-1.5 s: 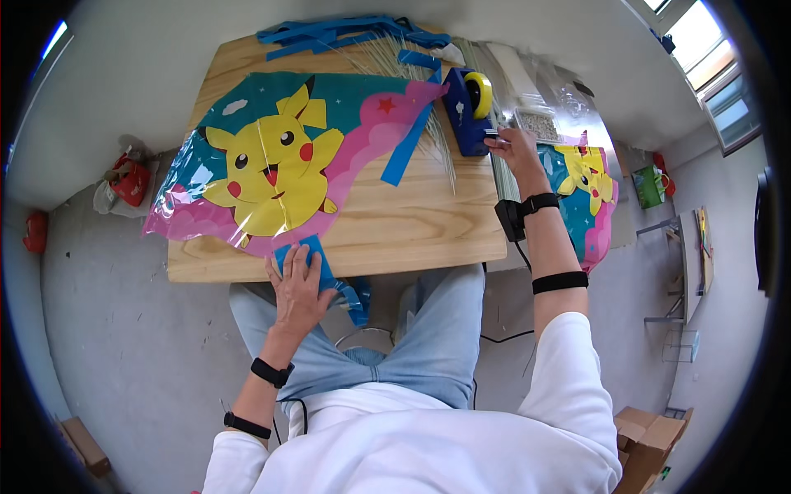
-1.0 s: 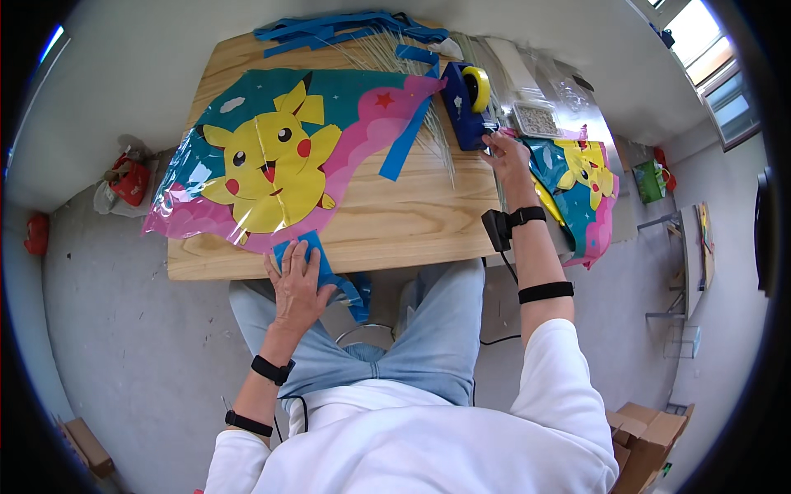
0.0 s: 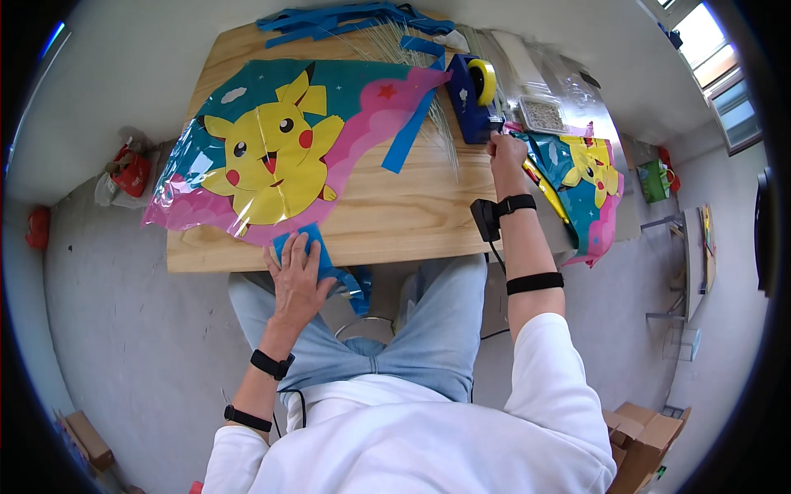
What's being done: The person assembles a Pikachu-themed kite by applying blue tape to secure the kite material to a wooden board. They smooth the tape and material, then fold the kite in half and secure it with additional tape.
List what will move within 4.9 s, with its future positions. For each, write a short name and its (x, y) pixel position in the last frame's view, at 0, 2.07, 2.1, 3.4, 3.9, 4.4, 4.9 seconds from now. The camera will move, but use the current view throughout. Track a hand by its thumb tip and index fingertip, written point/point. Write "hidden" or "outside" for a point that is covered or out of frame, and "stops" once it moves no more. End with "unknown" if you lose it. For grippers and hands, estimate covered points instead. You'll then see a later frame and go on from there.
right hand: (490, 133)/(490, 137) (308, 214)/(306, 217) (308, 215)/(306, 218) (306, 214)/(313, 202) (440, 112)/(455, 109) (493, 106)/(498, 112) (504, 119)/(502, 116)

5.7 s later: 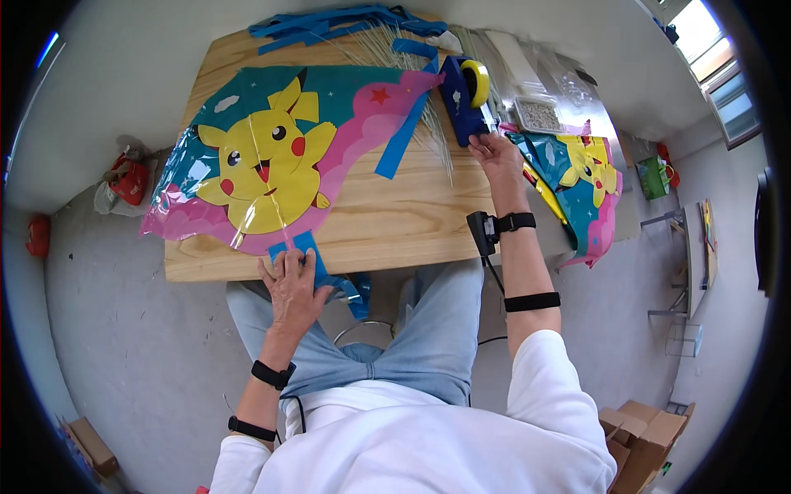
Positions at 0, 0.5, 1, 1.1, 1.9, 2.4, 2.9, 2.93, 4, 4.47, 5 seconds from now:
Pikachu kite sheet with blue tails: (274, 153) (274, 153) (274, 153) (274, 153) (274, 153) (274, 153) (274, 153) (274, 153) (274, 153) (269, 160) (256, 163)
left hand: (327, 292)/(310, 254) (328, 291)/(308, 255) (334, 288)/(314, 253) (337, 286)/(317, 251) (345, 286)/(323, 254) (345, 287)/(323, 255) (342, 288)/(322, 255) (342, 288)/(322, 255) (323, 288)/(310, 259) (268, 238)/(248, 220) (253, 239)/(235, 222)
right hand: (491, 133)/(488, 133) (482, 135)/(485, 142) (361, 184)/(363, 182) (332, 200)/(332, 199) (312, 215)/(309, 217) (310, 217)/(307, 220) (311, 216)/(308, 214) (312, 216)/(308, 214) (315, 209)/(318, 192) (304, 247)/(307, 216) (339, 140)/(345, 130)

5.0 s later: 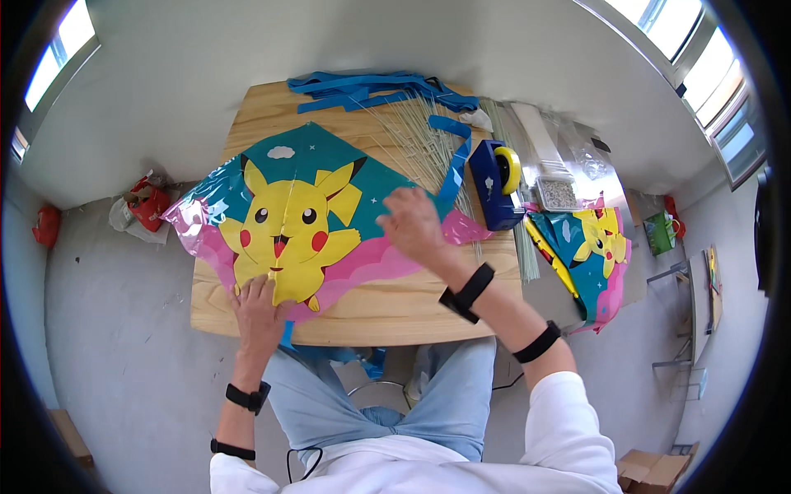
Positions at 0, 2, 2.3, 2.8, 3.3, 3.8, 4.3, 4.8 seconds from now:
Pikachu kite sheet with blue tails: (294, 227) (292, 229) (292, 229) (292, 229) (292, 229) (291, 233) (304, 252) (304, 252)
blue plastic ribbon: hidden (324, 150) (344, 275) (369, 367) (427, 381) (449, 389) (433, 372) (444, 348)
blue plastic ribbon: hidden (322, 149) (342, 271) (362, 359) (421, 383) (446, 397) (427, 346) (382, 289)
left hand: (289, 303)/(271, 285) (357, 345)/(342, 339) (341, 270)/(357, 268) (342, 313)/(350, 316) (410, 405)/(403, 394) (345, 332)/(340, 292) (405, 352)/(401, 337) (294, 209)/(298, 209)
right hand: (382, 220)/(388, 210) (352, 178)/(346, 176) (390, 327)/(384, 323) (443, 374)/(441, 367) (432, 342)/(410, 348) (457, 351)/(442, 356) (422, 357)/(412, 363) (445, 346)/(440, 352)

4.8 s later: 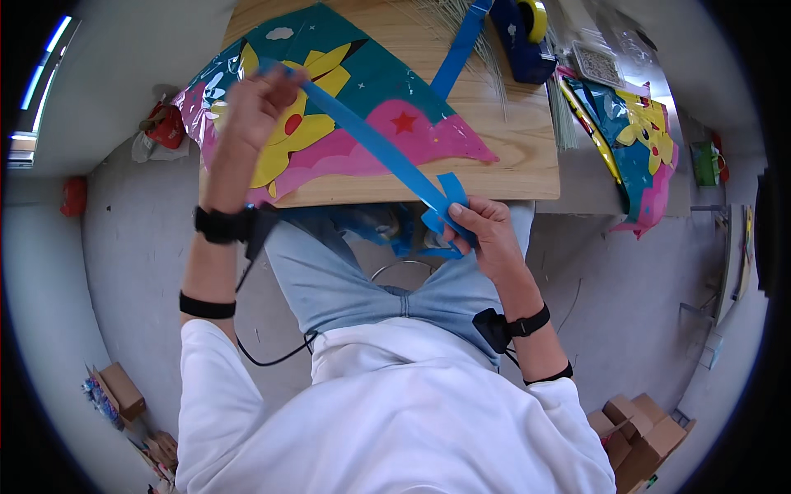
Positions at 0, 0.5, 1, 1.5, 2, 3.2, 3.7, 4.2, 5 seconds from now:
Pikachu kite sheet with blue tails: (303, 111) (303, 111) (303, 111) (303, 111) (303, 111) (303, 111) (303, 111) (303, 111) (286, 119)
blue plastic ribbon: (450, 210) (424, 219) (465, 210) (329, 219) (360, 214) (438, 246) (409, 236) (434, 235) (470, 200)
blue plastic ribbon: (371, 138) (383, 202) (302, 85) (286, 78) stops
left hand: (263, 70)/(269, 69) (385, 171)/(386, 165) (307, 59)/(298, 44) (321, 208)/(348, 171) (100, 134)/(115, 113) (402, 183)/(414, 173) (410, 194)/(400, 187) (403, 178)/(398, 182) (307, 165)/(275, 142)
right hand: (451, 207)/(445, 215) (409, 162)/(404, 168) (467, 188)/(452, 185) (343, 205)/(329, 239) (392, 200)/(399, 173) (433, 220)/(430, 219) (425, 208)/(420, 203) (431, 210)/(427, 215) (462, 176)/(469, 174)

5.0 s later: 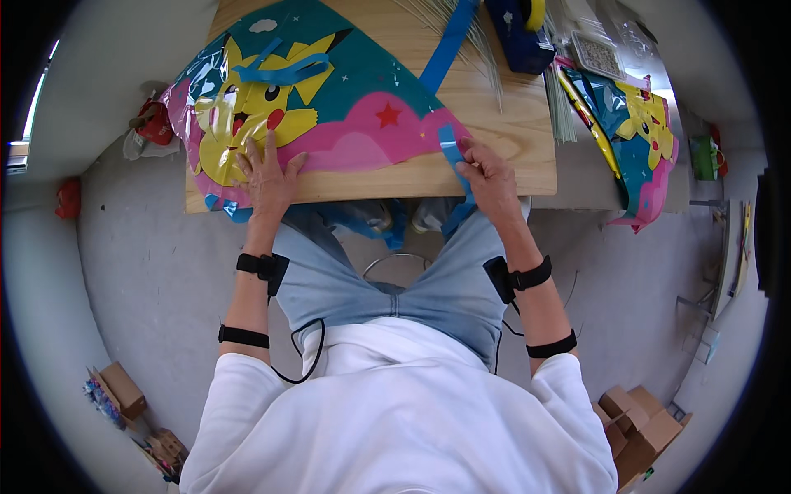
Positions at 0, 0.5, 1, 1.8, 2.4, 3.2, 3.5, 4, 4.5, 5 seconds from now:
blue plastic ribbon: (467, 191) (433, 206) (428, 210) (433, 214) (435, 216) (432, 203) stops
left hand: (301, 155)/(268, 132) (322, 159)/(310, 130) (409, 211)/(422, 184) (414, 210)/(421, 182) (417, 212)/(424, 183) stops
right hand: (459, 167)/(466, 165) (426, 187)/(425, 191) (426, 191)/(424, 202) (430, 196)/(434, 202) (432, 197)/(439, 202) (551, 44)/(555, 44) (539, 32)/(544, 40) (544, 35)/(546, 41) (547, 62)/(546, 64) (546, 61)/(540, 64)

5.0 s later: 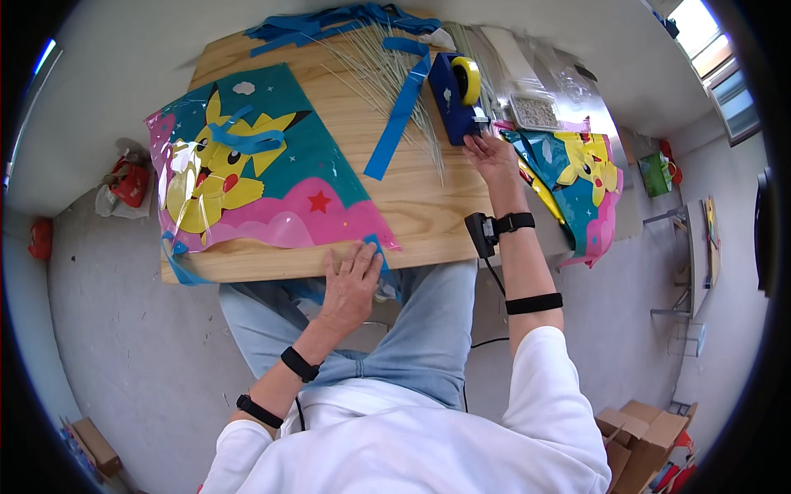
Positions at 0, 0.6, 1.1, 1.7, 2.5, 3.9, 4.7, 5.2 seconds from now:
Pikachu kite sheet with blue tails: (245, 173) (245, 173) (245, 173) (245, 173) (245, 173) (245, 173) (239, 175) (277, 153)
blue plastic ribbon: (386, 272) (385, 270) (388, 274) (387, 268) (387, 268) (389, 277) (388, 267) (441, 203)
left hand: (373, 287)/(377, 258) (371, 287)/(375, 259) (372, 284)/(377, 256) (373, 280)/(380, 254) (374, 281)/(380, 254) (376, 283)/(379, 255) (375, 286)/(376, 245) (281, 255)/(255, 225)
right hand: (485, 129)/(480, 132) (482, 127)/(489, 134) (436, 155)/(439, 156) (374, 222)/(371, 222) (371, 225)/(366, 224) (370, 233)/(382, 224) (383, 221)/(395, 216) (465, 88)/(463, 82)

